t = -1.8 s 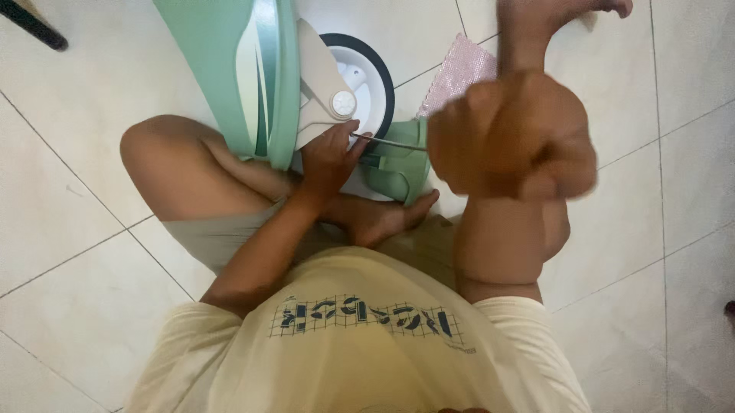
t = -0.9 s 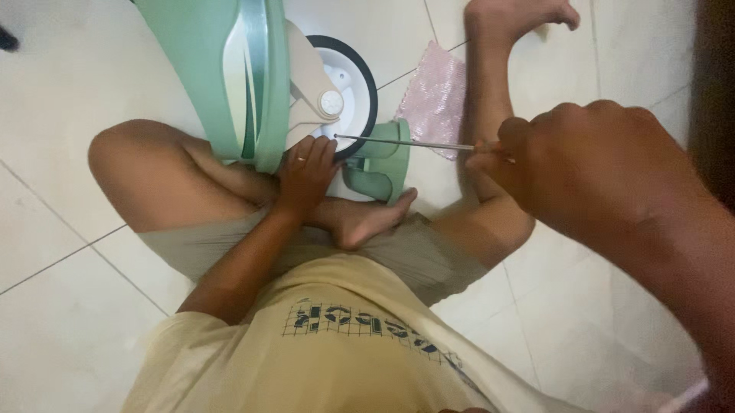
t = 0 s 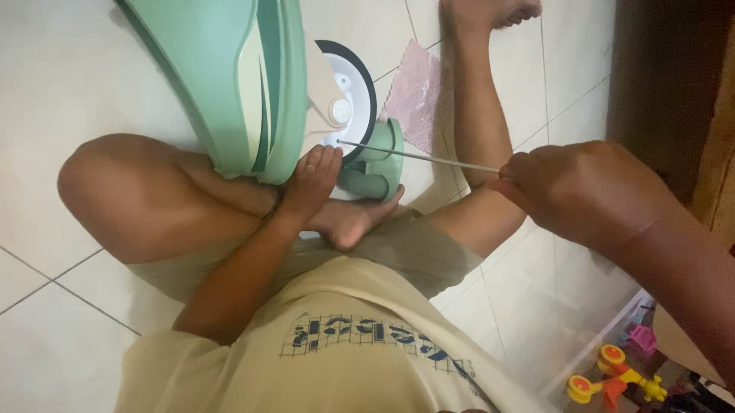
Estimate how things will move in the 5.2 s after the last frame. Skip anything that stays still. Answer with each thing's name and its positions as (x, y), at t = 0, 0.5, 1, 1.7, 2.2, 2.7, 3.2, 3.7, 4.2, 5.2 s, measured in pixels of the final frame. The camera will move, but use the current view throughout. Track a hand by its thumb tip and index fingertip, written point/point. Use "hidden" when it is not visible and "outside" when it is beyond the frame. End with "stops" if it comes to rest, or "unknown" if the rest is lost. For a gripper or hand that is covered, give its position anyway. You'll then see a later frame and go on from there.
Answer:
long screwdriver with orange handle: (454, 163) (451, 159) (453, 156) (452, 149) (455, 156) (455, 172) (446, 186) (445, 200) (441, 211) (427, 204)
left hand: (332, 170)/(338, 147) (332, 168)/(338, 146) (332, 167)/(338, 144) (331, 164)/(338, 145) (330, 166)/(336, 145) (326, 169)/(335, 146) (324, 166)/(330, 148) (324, 166)/(329, 147) (323, 167)/(331, 149) (318, 162)/(321, 144)
right hand: (493, 191)/(527, 183) (509, 184)/(510, 168) (503, 164)/(544, 194) (497, 158)/(495, 151) (499, 176)/(515, 169) (492, 176)/(523, 208) (499, 223)/(503, 217) (472, 212)/(485, 233) (464, 235)/(485, 253) (452, 218)/(472, 239)

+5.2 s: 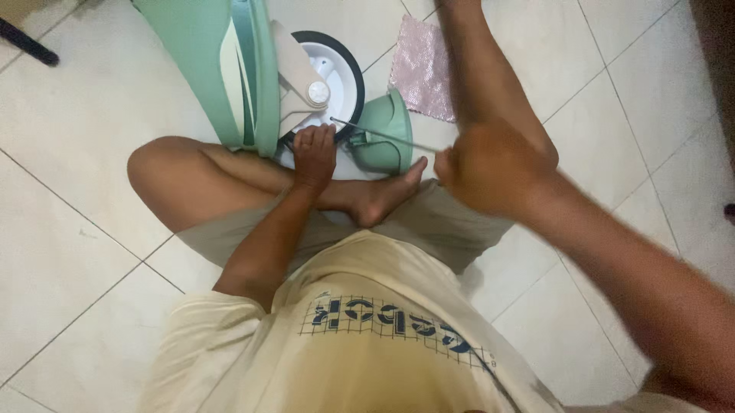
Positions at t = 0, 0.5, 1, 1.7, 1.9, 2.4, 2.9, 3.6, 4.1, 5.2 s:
long screwdriver with orange handle: (416, 145) (403, 148) (405, 109) (396, 103) (396, 103) (395, 99) (401, 104) (413, 102) (406, 102) (397, 100)
right hand: (442, 153)/(471, 174) (427, 162)/(451, 181) (443, 110)/(471, 122) (456, 124)/(467, 125) (427, 122)/(456, 127) (446, 106)/(455, 107) (445, 130)/(465, 128) (443, 124)/(486, 120) (454, 128)/(472, 120) (410, 109)/(461, 116)

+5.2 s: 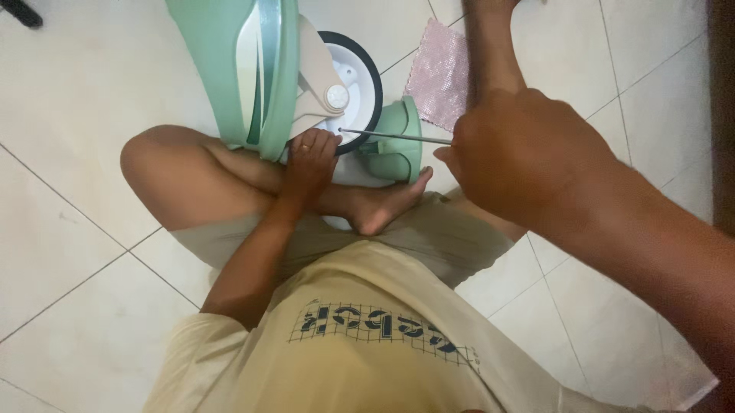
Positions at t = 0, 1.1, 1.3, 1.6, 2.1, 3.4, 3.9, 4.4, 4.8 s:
long screwdriver with orange handle: (428, 139) (425, 135) (430, 138) (421, 126) (437, 131) (410, 143) (428, 121) (427, 144) (418, 136)
right hand: (441, 150)/(494, 164) (450, 139)/(496, 142) (454, 163)/(503, 161) (442, 135)/(480, 123) (466, 128)/(501, 141) (473, 149)/(486, 151) (446, 132)/(459, 107) (455, 169)/(493, 158) (445, 141)/(499, 147)

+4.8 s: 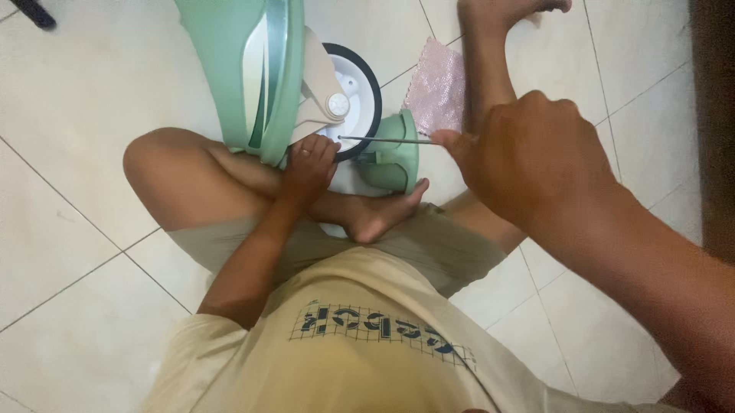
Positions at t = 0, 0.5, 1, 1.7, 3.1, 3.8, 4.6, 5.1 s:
long screwdriver with orange handle: (419, 141) (419, 151) (428, 129) (429, 137) (444, 113) (426, 129) (416, 112) (385, 173)
right hand: (445, 145)/(496, 152) (438, 166)/(489, 153) (469, 85)/(477, 97) (580, 122)/(520, 131) (568, 81)/(528, 89) (556, 125)/(487, 138) (534, 61)/(494, 68) outside

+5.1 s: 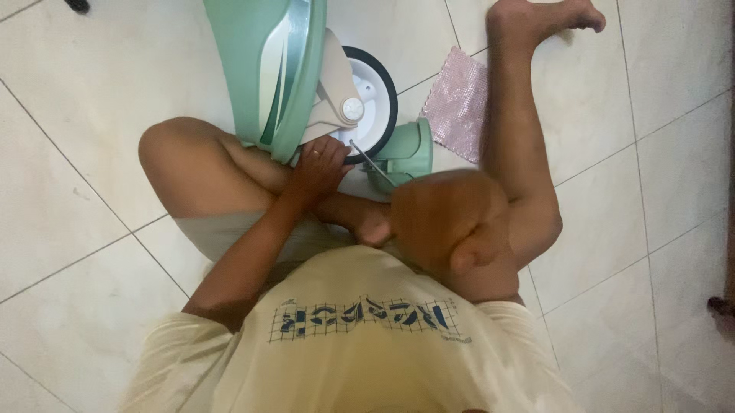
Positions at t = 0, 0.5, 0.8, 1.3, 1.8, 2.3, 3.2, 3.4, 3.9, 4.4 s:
long screwdriver with orange handle: (388, 179) (396, 169) (393, 189) (430, 143) (420, 120) (388, 160) (430, 146) (390, 171) (436, 146) (356, 167)
right hand: outside (490, 192)/(440, 185) (512, 211)/(458, 210) (551, 138)/(513, 145) (538, 87)/(493, 103) (495, 167)/(483, 182) (580, 158)/(516, 155) (531, 179)/(469, 185) (584, 161)/(526, 157) (450, 184)/(424, 206)

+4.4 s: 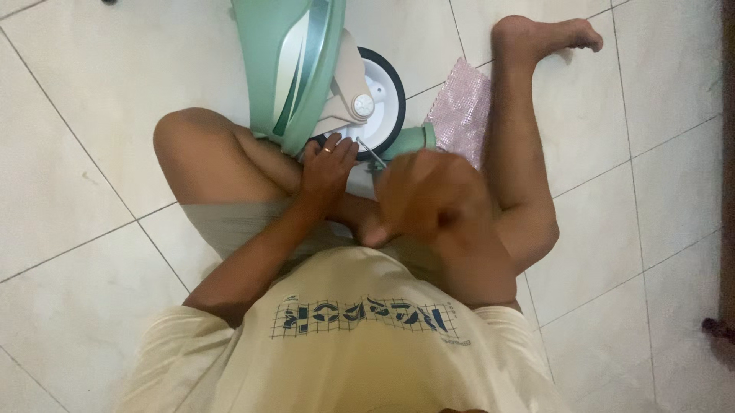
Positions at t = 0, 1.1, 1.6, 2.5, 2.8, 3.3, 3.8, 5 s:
long screwdriver with orange handle: (381, 163) (458, 156) (441, 149) (457, 157) (464, 145) (476, 146) (475, 147) (464, 150)
right hand: (475, 183)/(443, 205) (589, 162)/(542, 163) (503, 156)/(482, 108) (505, 157)/(505, 126) (519, 117)/(542, 98) (522, 134)/(551, 99) (514, 140)/(541, 110) (514, 139)/(529, 116)

